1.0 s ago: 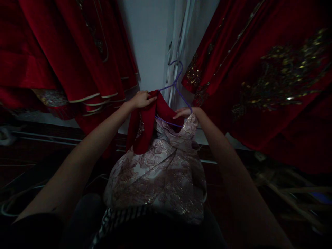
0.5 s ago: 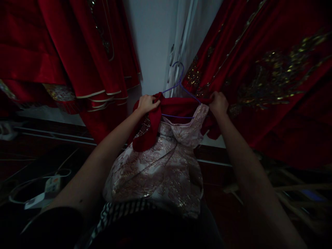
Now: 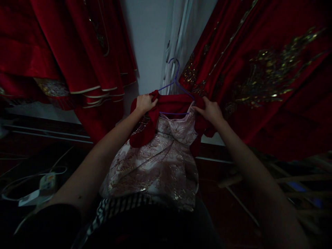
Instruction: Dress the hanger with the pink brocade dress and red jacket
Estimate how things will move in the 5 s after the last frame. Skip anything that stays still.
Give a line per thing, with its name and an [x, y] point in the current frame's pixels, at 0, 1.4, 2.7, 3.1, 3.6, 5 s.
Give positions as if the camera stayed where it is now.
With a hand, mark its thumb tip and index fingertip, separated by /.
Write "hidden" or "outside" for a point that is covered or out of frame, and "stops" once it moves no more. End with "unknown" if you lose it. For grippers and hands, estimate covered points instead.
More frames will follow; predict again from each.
left hand: [157, 99]/[152, 101] [157, 105]/[156, 100] [156, 105]/[155, 101] [156, 105]/[154, 101] [156, 105]/[154, 101] [164, 118]/[165, 116]
right hand: [195, 107]/[202, 101] [226, 101]/[224, 97] [187, 109]/[193, 100] [196, 104]/[195, 98] [181, 103]/[183, 102] [169, 115]/[168, 112]

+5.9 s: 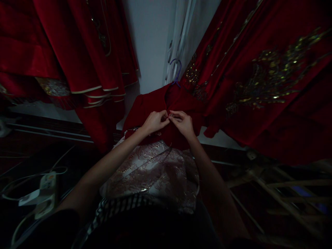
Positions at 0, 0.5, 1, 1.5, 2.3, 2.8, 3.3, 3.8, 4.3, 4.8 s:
left hand: [169, 120]/[168, 119] [170, 119]/[170, 118] [170, 118]/[171, 118] [166, 126]/[167, 123] [153, 121]/[152, 119] [154, 125]/[154, 121] [156, 123]/[156, 120] [156, 123]/[156, 121] [153, 130]/[152, 129] [149, 138]/[149, 134]
right hand: [171, 117]/[170, 112] [171, 120]/[175, 109] [177, 130]/[181, 123] [174, 138]/[172, 132] [161, 126]/[160, 124] [160, 123]/[159, 121] [159, 122]/[158, 120] [160, 122]/[158, 122] [166, 129]/[163, 128] [166, 138]/[167, 135]

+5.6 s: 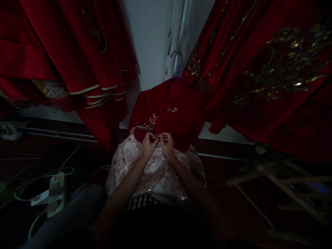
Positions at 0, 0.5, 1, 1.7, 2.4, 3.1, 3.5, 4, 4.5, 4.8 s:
left hand: [157, 137]/[154, 137] [157, 140]/[157, 139] [159, 141]/[158, 140] [161, 143]/[161, 141] [162, 145]/[161, 142] [161, 144]/[159, 141] [161, 144]/[161, 141] [161, 144]/[161, 142] [160, 145]/[161, 143] [158, 138]/[158, 137]
right hand: [162, 136]/[162, 136] [162, 138]/[161, 136] [163, 141]/[160, 138] [165, 142]/[162, 138] [165, 142]/[162, 138] [167, 143]/[163, 139] stops

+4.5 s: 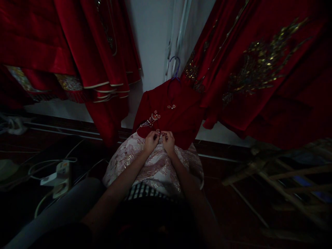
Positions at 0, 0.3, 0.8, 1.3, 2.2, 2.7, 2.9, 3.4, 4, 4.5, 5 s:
red jacket: [170, 111] [170, 111] [171, 111] [173, 111] [174, 107] [172, 98] [169, 97] [168, 90] [142, 124] [142, 113] [142, 113]
pink brocade dress: [157, 162] [157, 162] [157, 162] [157, 162] [157, 162] [157, 162] [157, 162] [157, 162] [161, 149] stops
left hand: [159, 136]/[160, 135] [157, 130]/[157, 130] [159, 114]/[159, 116] [168, 110]/[169, 111] [174, 107]/[173, 106] [170, 103]/[172, 103] [166, 100]/[166, 92] [143, 92]/[142, 91] [152, 126]/[149, 119] [152, 91]/[151, 93] [148, 93]/[148, 92]
right hand: [165, 135]/[162, 132] [166, 135]/[162, 132] [167, 135]/[163, 132] [167, 135]/[163, 132] [166, 133]/[163, 130] [173, 119]/[173, 115] [169, 99]/[173, 96] [196, 97]/[196, 96] [198, 97]/[196, 98] [199, 95]/[198, 95] [203, 94]/[201, 94]

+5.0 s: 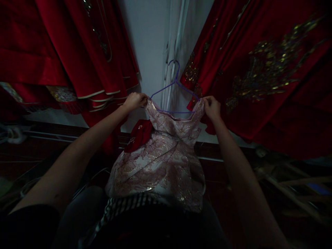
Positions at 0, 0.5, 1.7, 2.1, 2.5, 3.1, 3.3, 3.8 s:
pink brocade dress: [163, 156] [162, 161] [163, 164] [163, 162] [164, 156] stops
left hand: [146, 100]/[146, 99] [145, 119]/[144, 119] [170, 129]/[169, 127] [175, 122]/[175, 120] [138, 107]/[138, 109] [138, 107]/[138, 108] [140, 103]/[139, 104] [143, 110]/[142, 109]
right hand: [206, 99]/[203, 99] [209, 113]/[207, 113] [213, 107]/[211, 106] [201, 99]/[199, 100] [201, 97]/[201, 98] [200, 96]/[200, 97] [201, 96]/[200, 97] [199, 98]/[199, 100]

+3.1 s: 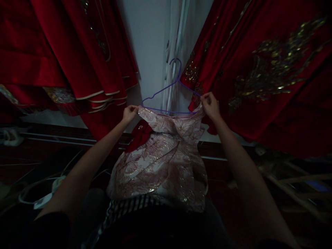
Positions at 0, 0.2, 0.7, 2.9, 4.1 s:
red jacket: [140, 136] [140, 136] [140, 136] [143, 113] [161, 108]
pink brocade dress: [165, 157] [165, 157] [165, 156] [162, 164] [162, 164]
left hand: [138, 108]/[138, 109] [140, 103]/[140, 104] [144, 110]/[142, 109] [149, 87]/[147, 95] [155, 101]/[152, 99]

